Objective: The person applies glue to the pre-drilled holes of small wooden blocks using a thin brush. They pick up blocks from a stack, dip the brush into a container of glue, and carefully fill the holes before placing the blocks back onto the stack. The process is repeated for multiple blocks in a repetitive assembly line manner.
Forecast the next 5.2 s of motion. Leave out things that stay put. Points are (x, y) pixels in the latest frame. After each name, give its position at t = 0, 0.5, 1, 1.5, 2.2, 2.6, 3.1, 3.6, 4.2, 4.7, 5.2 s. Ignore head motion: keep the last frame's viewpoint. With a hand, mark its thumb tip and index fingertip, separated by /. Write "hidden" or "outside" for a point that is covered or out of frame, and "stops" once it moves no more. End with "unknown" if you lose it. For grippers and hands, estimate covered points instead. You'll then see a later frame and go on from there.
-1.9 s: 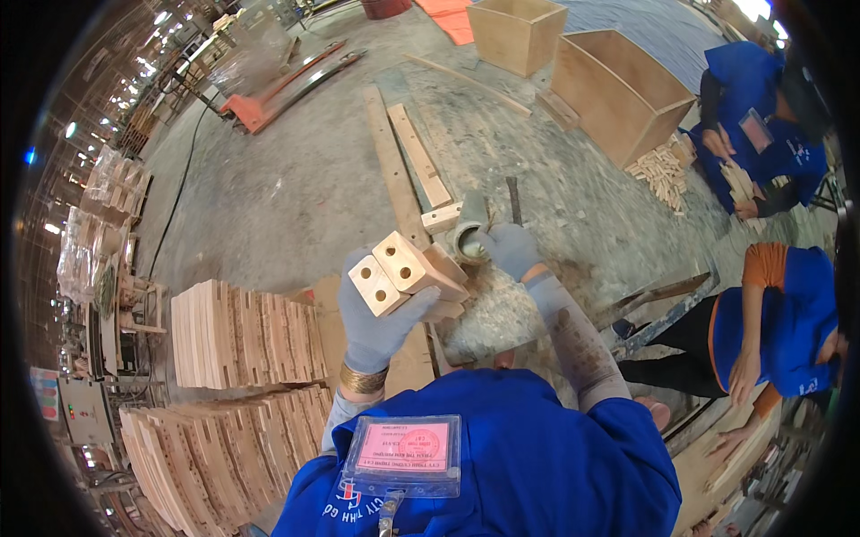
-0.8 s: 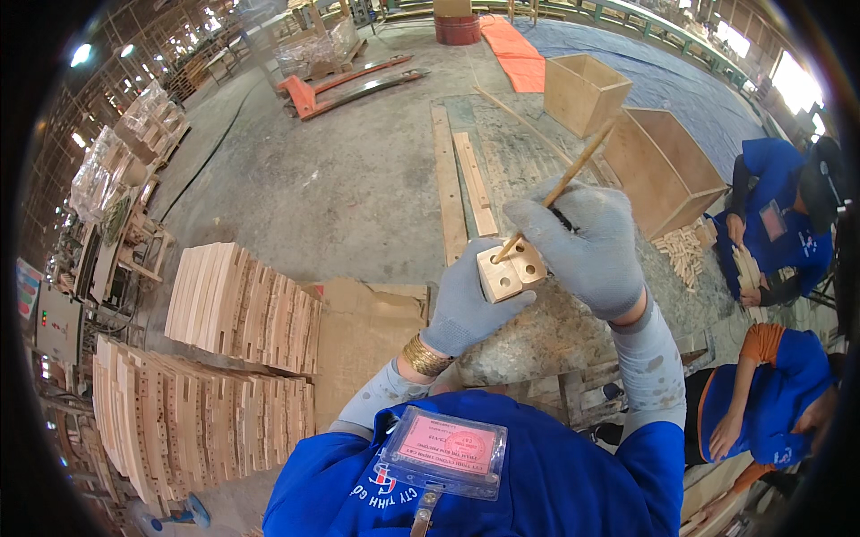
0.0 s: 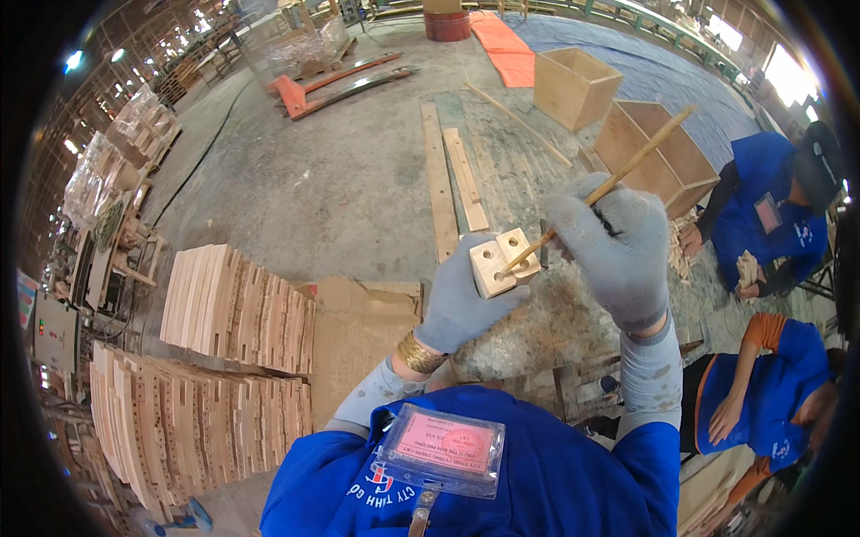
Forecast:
bundle of drilled wooden pieces: (504, 262) (498, 271) (505, 266) (506, 268) (507, 267) (475, 265) (464, 241) (402, 236) (385, 282) (393, 271) (407, 262)
thin wooden glue brush: (598, 192) (542, 201) (580, 202) (518, 183) (577, 186) (659, 221) (583, 300) (506, 303) (524, 274) (524, 294) (556, 274)
left hand: (529, 293)/(498, 245) (525, 293)/(501, 244) (524, 295)/(501, 248) (528, 294)/(504, 246) (529, 296)/(502, 246) (503, 284)/(477, 241) (340, 190)/(332, 162) (326, 242)/(373, 173) (335, 258)/(350, 243) (343, 248)/(357, 242) (361, 241)/(376, 238)
right hand: (550, 229)/(542, 208) (515, 264)/(509, 253) (538, 251)/(521, 230) (496, 219)/(497, 214) (539, 216)/(529, 201) (647, 213)/(628, 203) (547, 331)/(575, 289) (474, 335)/(502, 278) (517, 269)/(521, 277) (532, 292)/(526, 292) (564, 270)/(551, 271)

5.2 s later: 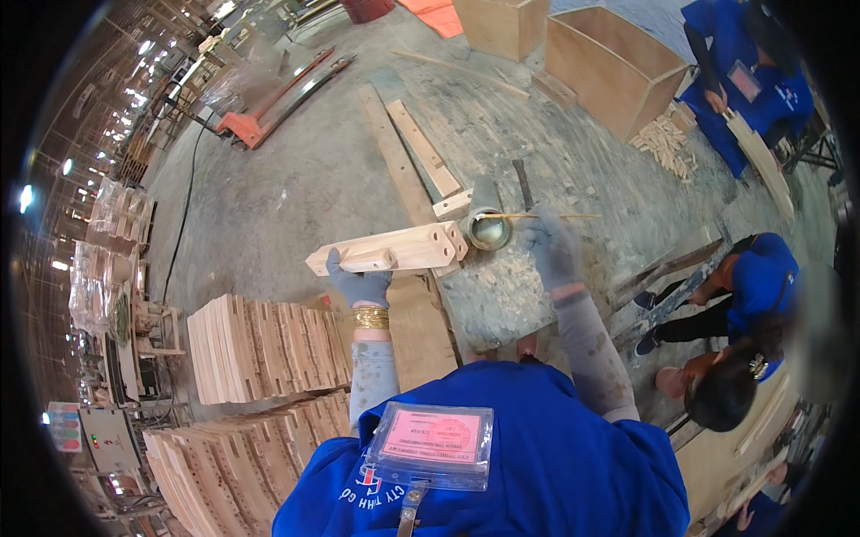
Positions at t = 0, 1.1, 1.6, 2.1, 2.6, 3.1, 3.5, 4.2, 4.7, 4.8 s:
bundle of drilled wooden pieces: (387, 251) (410, 224) (414, 217) (424, 212) (412, 213) (377, 234) (368, 250) (387, 240) (396, 237) (396, 237)
thin wooden glue brush: (540, 216) (572, 220) (598, 221) (600, 233) (588, 261) (527, 220) (511, 225) (547, 208) (552, 213) (556, 215)
left hand: (333, 249)/(351, 237) (347, 220)/(370, 205) (348, 216)/(372, 199) (356, 208)/(381, 190) (344, 210)/(364, 195) (312, 241)/(331, 225) (308, 256)/(327, 240) (333, 243)/(350, 229) (339, 236)/(358, 221) (339, 237)/(359, 221)
right hand: (547, 209)/(534, 214) (554, 218)/(545, 214) (598, 213)/(579, 216) (583, 229)/(572, 227) (562, 255)/(561, 250) (516, 223)/(522, 228) (505, 225)/(508, 232) (557, 196)/(535, 207) (537, 211)/(528, 206) (537, 212)/(528, 208)

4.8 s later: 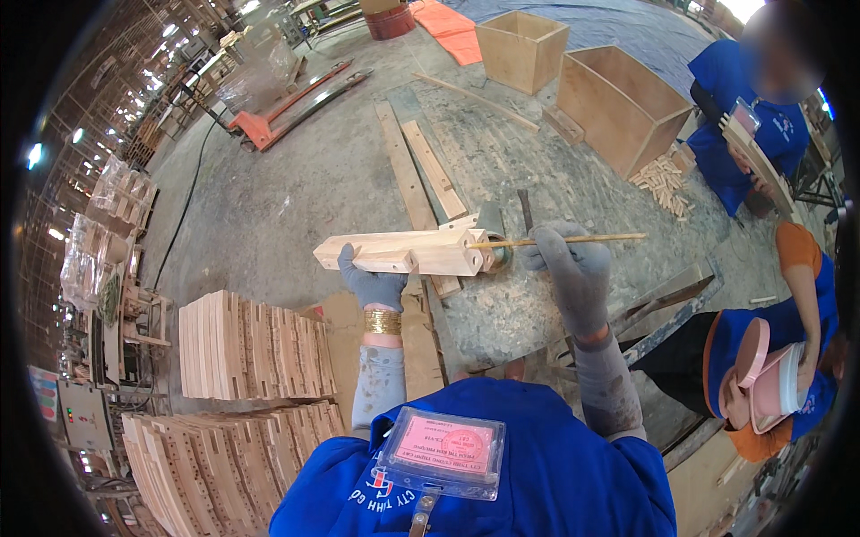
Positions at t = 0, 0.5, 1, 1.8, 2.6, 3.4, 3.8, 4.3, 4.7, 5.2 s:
bundle of drilled wooden pieces: (402, 252) (405, 250) (409, 250) (408, 251) (402, 249) (369, 269) (385, 261) (399, 251) (405, 243) (492, 213)
thin wooden glue brush: (559, 240) (577, 243) (574, 255) (583, 268) (598, 248) (516, 259) (551, 241) (560, 251) (574, 255) (621, 241)
left hand: (349, 245)/(367, 233) (347, 243)/(369, 231) (346, 242)/(369, 230) (348, 243)/(368, 229) (339, 244)/(360, 231) (309, 277)/(327, 265) (329, 262)/(345, 253) (343, 247)/(361, 236) (347, 238)/(365, 228) (467, 203)/(473, 194)
right hand: (542, 236)/(534, 232) (578, 236)/(560, 239) (554, 252)/(544, 251) (563, 274)/(562, 265) (584, 248)/(579, 237) (511, 256)/(510, 260) (555, 234)/(539, 239) (545, 248)/(535, 245) (571, 248)/(556, 247) (590, 265)/(610, 224)

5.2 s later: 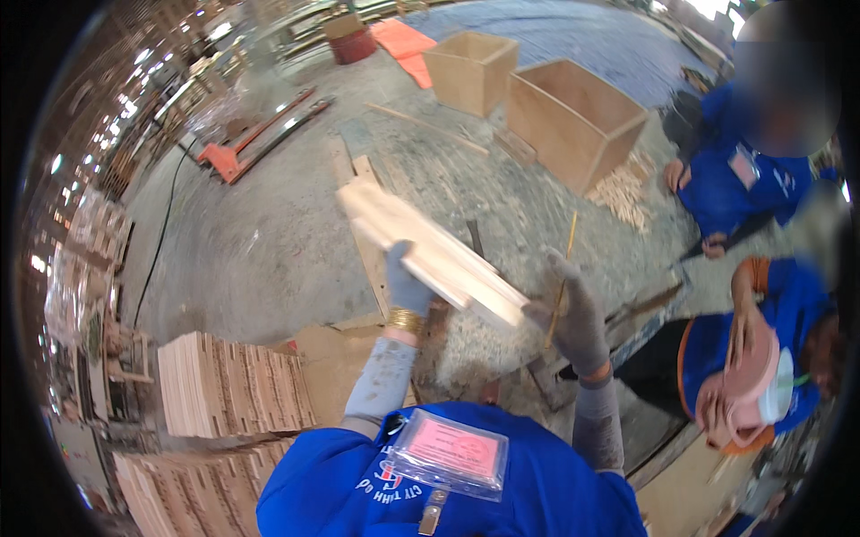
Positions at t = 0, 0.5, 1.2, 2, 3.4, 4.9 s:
bundle of drilled wooden pieces: (433, 255) (539, 214) (545, 235) hidden hidden hidden
thin wooden glue brush: (562, 279) (568, 256) (478, 265) (449, 282) stops
left hand: (410, 245)/(419, 232) (535, 211)/(544, 217) (380, 364)/(377, 358) (356, 454)/(352, 449) outside outside/(188, 532)
right hand: (531, 304)/(552, 260) (554, 269)/(568, 232) (475, 263)/(479, 266) (446, 216)/(460, 185) (120, 469)/(118, 457) (157, 476)/(156, 477)

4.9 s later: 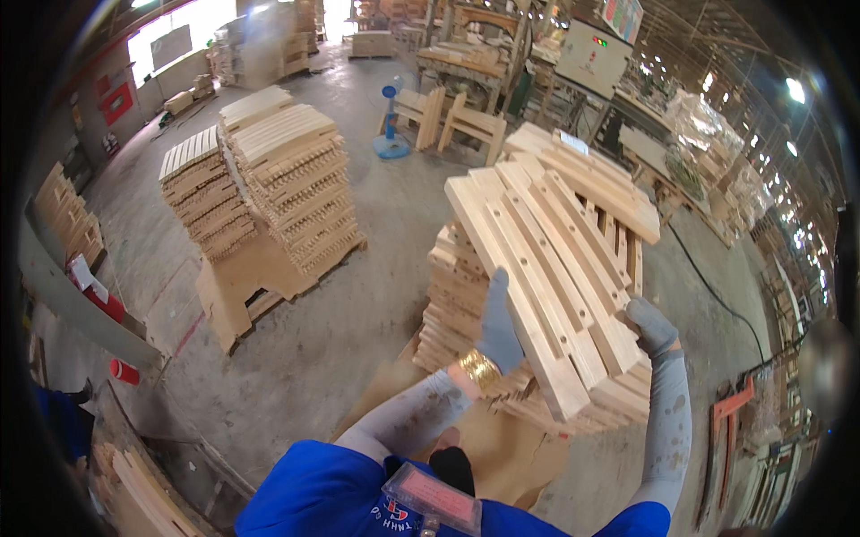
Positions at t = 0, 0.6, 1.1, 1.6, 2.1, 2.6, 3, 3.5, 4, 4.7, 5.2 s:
bunch of curved wooden slats: (544, 279) (509, 388) outside hidden outside stops
bunch of curved wooden slats with white label: (586, 175) (586, 175) (586, 175) (586, 175) (586, 175) (586, 175) (586, 175) (586, 175) (574, 186) (594, 191) (600, 202)
left hand: (509, 270)/(531, 268) (426, 428)/(436, 385) outside unknown
right hand: (621, 320)/(616, 297) (495, 510)/(530, 465) outside unknown

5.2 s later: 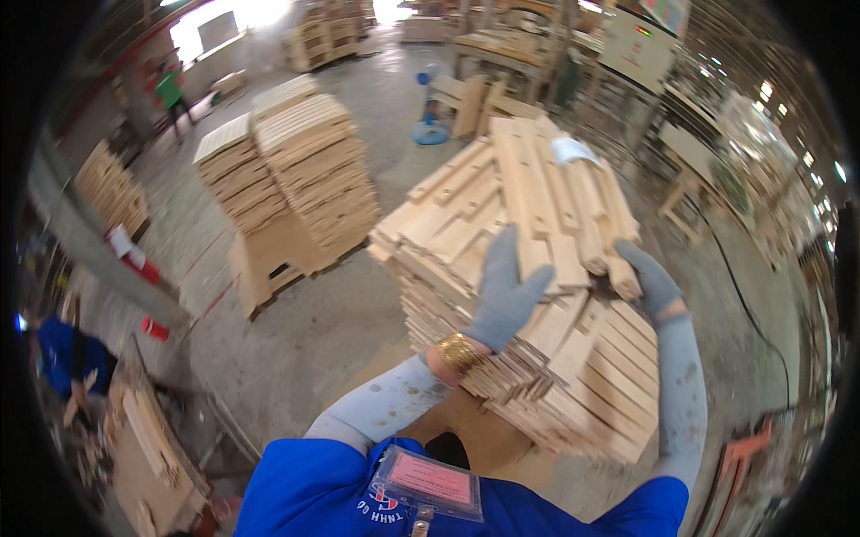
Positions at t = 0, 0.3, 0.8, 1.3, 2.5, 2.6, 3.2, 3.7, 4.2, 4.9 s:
bunch of curved wooden slats with white label: (564, 204) (570, 223) (531, 279) (465, 502) hidden hidden hidden hidden hidden hidden
bunch of curved wooden slats: (557, 295) (557, 295) (557, 295) (557, 295) (557, 295) (557, 295) (557, 295) (557, 295) (561, 241) (571, 244)
left hand: (543, 266)/(513, 225) (528, 272)/(513, 242) (457, 351)/(467, 296) (365, 467)/(384, 451) unknown
right hand: (622, 238)/(605, 248) (616, 269)/(599, 267) (531, 356)/(555, 323) outside unknown

